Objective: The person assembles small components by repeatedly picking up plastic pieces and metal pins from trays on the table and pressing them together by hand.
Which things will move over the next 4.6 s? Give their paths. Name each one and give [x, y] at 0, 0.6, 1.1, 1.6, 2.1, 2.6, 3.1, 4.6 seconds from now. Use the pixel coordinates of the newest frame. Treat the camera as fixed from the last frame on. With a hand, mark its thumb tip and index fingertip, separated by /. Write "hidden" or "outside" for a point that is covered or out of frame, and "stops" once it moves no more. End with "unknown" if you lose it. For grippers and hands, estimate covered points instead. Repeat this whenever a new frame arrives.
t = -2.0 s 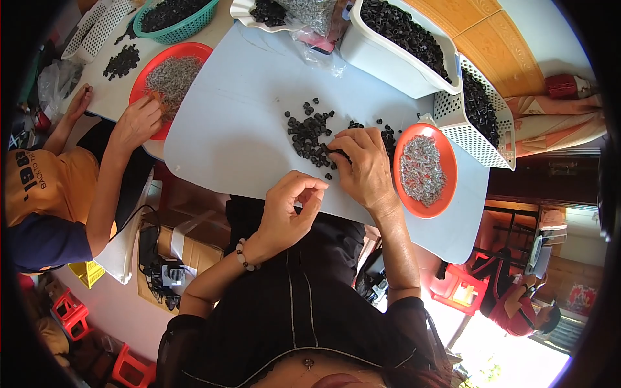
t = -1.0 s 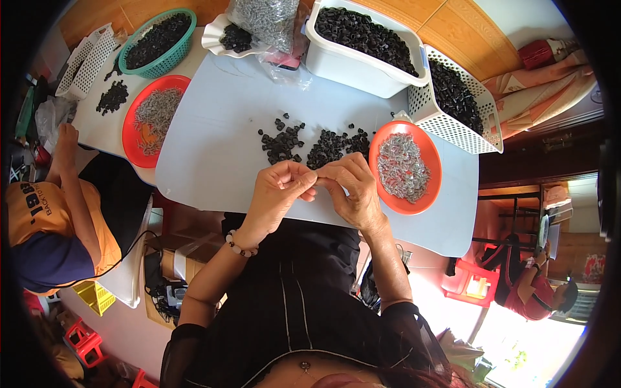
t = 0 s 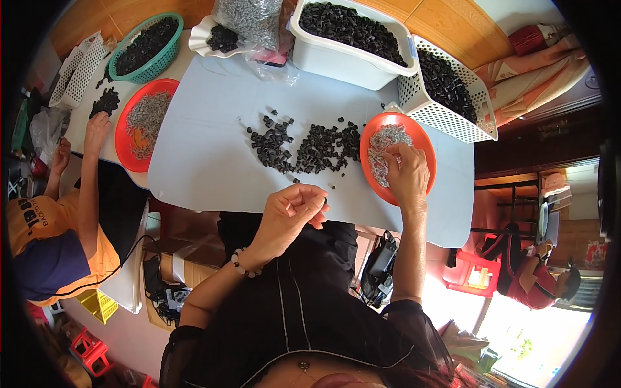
left hand: [320, 199]/[324, 194] [330, 203]/[334, 200] [334, 206]/[335, 205] [341, 197]/[340, 191] [334, 206]/[337, 198] [390, 165]/[396, 154] [399, 162]/[397, 156] [391, 168]/[387, 171]
right hand: [391, 157]/[393, 152] [392, 157]/[395, 151] [384, 168]/[387, 165] [388, 171]/[392, 167] [398, 159]/[399, 159] [410, 160]/[402, 160] [405, 160]/[401, 165] [398, 168]/[399, 168]

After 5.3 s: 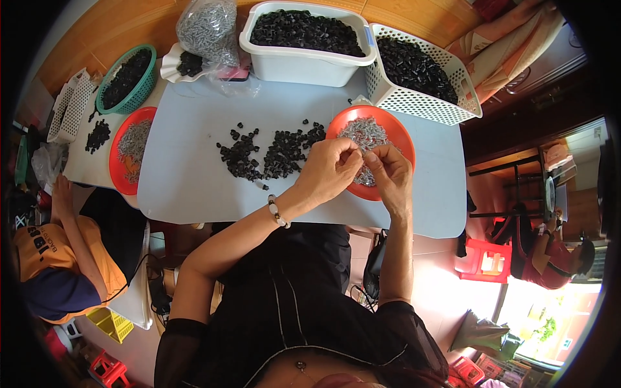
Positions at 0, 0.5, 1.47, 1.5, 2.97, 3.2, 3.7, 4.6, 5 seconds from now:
small black plastic piece: hidden hidden [288, 212] [287, 213] [257, 211] [265, 215] [276, 221] [280, 232] [283, 242]
small metal spring pin: [362, 150] [361, 155] [291, 210] [291, 210] [260, 211] [269, 215] [281, 221] hidden hidden
small black plastic piece: hidden hidden hidden hidden [264, 207] [272, 210] [285, 219] [284, 231] [286, 242]
left hand: [358, 155]/[358, 159] [360, 158]/[359, 162] [281, 216]/[285, 207] [281, 217]/[284, 208] [251, 216]/[250, 208] [260, 218]/[261, 209] [272, 224]/[271, 214] [276, 232]/[272, 226] [276, 239]/[275, 239]
right hand: [369, 155]/[368, 158] [367, 159]/[367, 157] [300, 213]/[299, 207] [300, 213]/[299, 207] [271, 210]/[270, 202] [277, 210]/[276, 204] [285, 222]/[290, 216] [286, 233]/[289, 228] [285, 244]/[290, 239]

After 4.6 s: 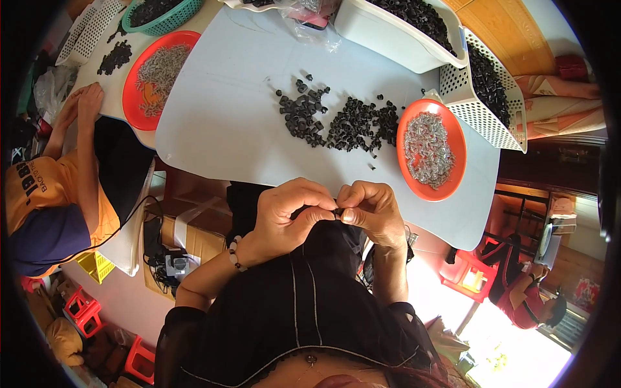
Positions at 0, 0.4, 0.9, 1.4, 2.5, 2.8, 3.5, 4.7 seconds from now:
small black plastic piece: [336, 212] [337, 225] [335, 217] [336, 226] hidden hidden hidden hidden
small black plastic piece: [341, 212] [340, 225] [342, 218] [341, 227] hidden hidden hidden hidden
left hand: [331, 211]/[329, 204] [330, 219]/[331, 221] [333, 213]/[338, 201] [329, 221]/[346, 216] [325, 194]/[332, 188] [319, 190]/[326, 185] [316, 183]/[322, 177] [319, 178]/[328, 172]
right hand: [342, 215]/[345, 209] [338, 226]/[343, 221] [348, 224]/[338, 204] [344, 231]/[328, 217] [481, 105]/[480, 106] [452, 109]/[449, 103] [329, 134]/[323, 120] [435, 143]/[442, 132]

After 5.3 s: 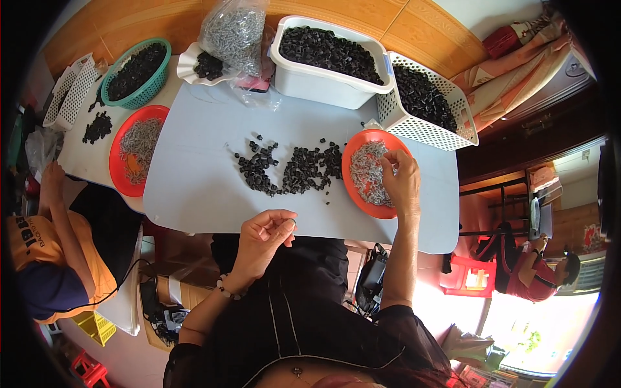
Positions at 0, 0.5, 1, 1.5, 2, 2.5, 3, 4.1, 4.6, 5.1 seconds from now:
small black plastic piece: [293, 222] [295, 223] [303, 223] [322, 218] [304, 218] [289, 224] [272, 219] [287, 233] [287, 235] [288, 242]
small metal spring pin: hidden hidden [393, 159] [326, 200] [307, 215] hidden hidden [291, 236] hidden hidden
left hand: [291, 223]/[295, 217] [292, 226]/[296, 219] [299, 223]/[305, 218] [313, 219]/[323, 214] [296, 219]/[307, 213] [283, 221]/[293, 218] [266, 221]/[273, 215] [280, 234]/[282, 227] [282, 238]/[284, 232] [279, 239]/[282, 235]
right hand: [384, 162]/[388, 158] [388, 156]/[391, 153] [395, 162]/[395, 164] [344, 197]/[338, 195] [308, 215]/[308, 210] [292, 229]/[294, 219] [295, 190]/[289, 183] [292, 236]/[296, 231] [290, 238]/[296, 234] [291, 244]/[295, 241]

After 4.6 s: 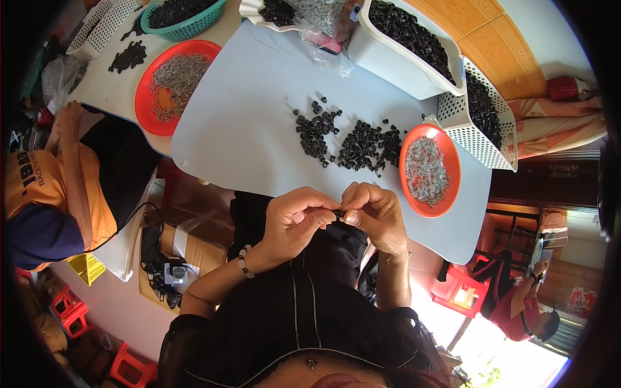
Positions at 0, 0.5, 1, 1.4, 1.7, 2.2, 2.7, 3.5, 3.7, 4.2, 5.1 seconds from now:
left hand: [332, 214]/[335, 208] [327, 215]/[335, 212] [334, 208]/[339, 200] [339, 208]/[339, 202] [342, 209]/[345, 205] [338, 219]/[347, 207] [333, 218]/[342, 209] [339, 204]/[344, 194] [334, 203]/[337, 198] [327, 201]/[329, 196] [330, 168]/[337, 158]
right hand: [342, 216]/[347, 213] [338, 222]/[343, 220] [347, 209]/[343, 202] [353, 210]/[331, 200] [356, 212]/[334, 202] [359, 214]/[332, 206] [349, 212]/[326, 203] [417, 160]/[416, 156] [498, 123]/[509, 117] [355, 150]/[353, 140] [349, 165]/[348, 155]

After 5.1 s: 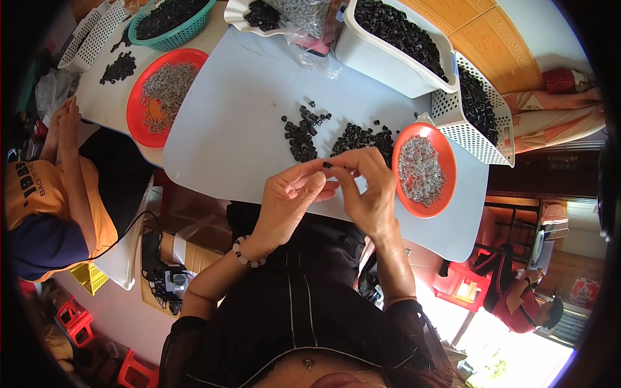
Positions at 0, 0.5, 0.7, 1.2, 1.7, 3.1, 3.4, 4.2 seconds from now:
small black plastic piece: [327, 165] [325, 182] [328, 187] [343, 198] [347, 205] [368, 222] [363, 223] [356, 199]
small metal spring pin: hidden hidden hidden hidden hidden [373, 221] [369, 225] [359, 197]
left hand: [320, 174]/[328, 164] [321, 181]/[333, 178] [323, 185]/[334, 181] [340, 197]/[347, 194] [346, 206]/[351, 203] [366, 227]/[368, 217] [360, 226]/[360, 218] [352, 204]/[355, 200]
right hand: [340, 171]/[338, 161] [367, 186]/[367, 181] [429, 177]/[416, 179] [427, 178]/[419, 183] [414, 188]/[413, 181] [377, 223]/[380, 220] [372, 225]/[373, 222] [364, 195]/[362, 191]

